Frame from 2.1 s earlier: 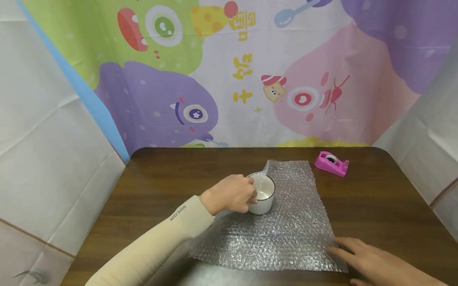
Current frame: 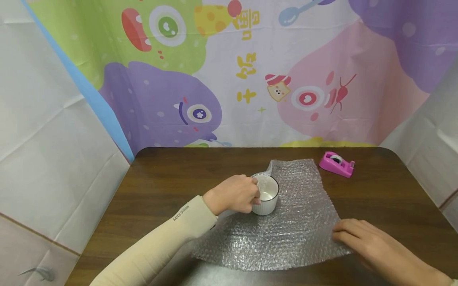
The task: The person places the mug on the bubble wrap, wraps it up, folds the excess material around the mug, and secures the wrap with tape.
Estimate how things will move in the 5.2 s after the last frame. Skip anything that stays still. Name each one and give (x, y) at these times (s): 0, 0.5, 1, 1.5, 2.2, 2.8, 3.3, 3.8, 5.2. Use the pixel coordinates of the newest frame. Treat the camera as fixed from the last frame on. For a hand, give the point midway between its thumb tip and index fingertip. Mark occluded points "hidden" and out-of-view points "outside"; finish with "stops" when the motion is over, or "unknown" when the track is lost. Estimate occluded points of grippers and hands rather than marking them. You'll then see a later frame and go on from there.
bubble wrap sheet: (273, 222) (273, 222) (268, 219) (261, 218) (256, 216) (255, 213) (254, 212) stops
left hand: (249, 200) (249, 200) (250, 200) (249, 200) (250, 200) (248, 196) (248, 193) (246, 188) (243, 190)
right hand: (330, 239) (325, 222) (311, 202) (296, 187) (285, 186) (283, 185) (277, 193) (274, 197) (263, 189)

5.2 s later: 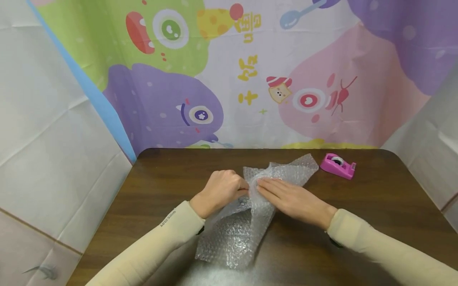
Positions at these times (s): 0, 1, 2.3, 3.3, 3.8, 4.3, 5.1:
left hand: (244, 191) (246, 191) (232, 198) (220, 245) (222, 255) (221, 231) (223, 224)
right hand: (264, 190) (264, 192) (270, 198) stops

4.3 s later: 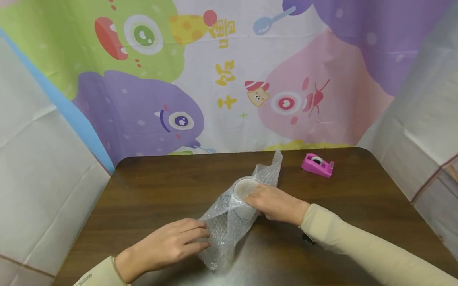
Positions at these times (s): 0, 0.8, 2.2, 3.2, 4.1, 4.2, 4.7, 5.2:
bubble wrap sheet: (233, 215) (237, 213) (242, 209) (246, 205) (246, 202) stops
left hand: (204, 238) (205, 231) (220, 215) (237, 195) (241, 183) stops

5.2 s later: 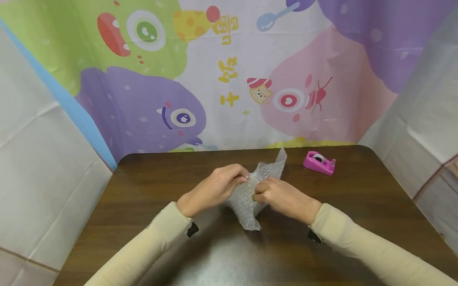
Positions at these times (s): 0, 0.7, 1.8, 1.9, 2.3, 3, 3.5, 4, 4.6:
left hand: (244, 178) (247, 177) (250, 173) (250, 172) (252, 170) (247, 173) (241, 188) (239, 199) (242, 198)

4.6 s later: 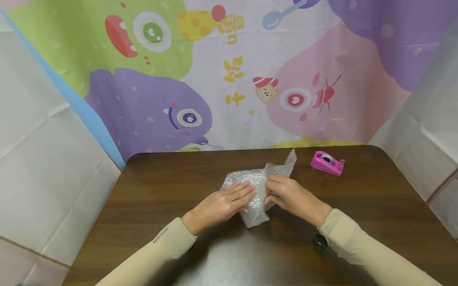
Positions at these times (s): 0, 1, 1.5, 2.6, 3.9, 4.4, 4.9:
right hand: (263, 198) (263, 198) (262, 198) (263, 197) (262, 197) (264, 187) (276, 161)

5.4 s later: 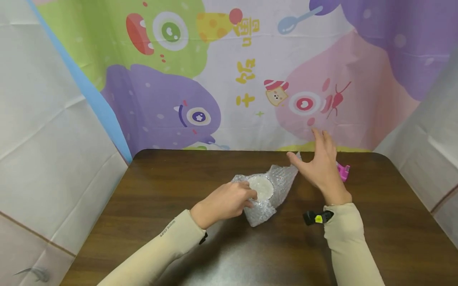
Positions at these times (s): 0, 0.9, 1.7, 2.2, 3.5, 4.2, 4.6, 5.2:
right hand: (295, 141) (295, 145) (291, 157) (291, 156) (290, 153) (286, 159) (282, 164) (274, 175)

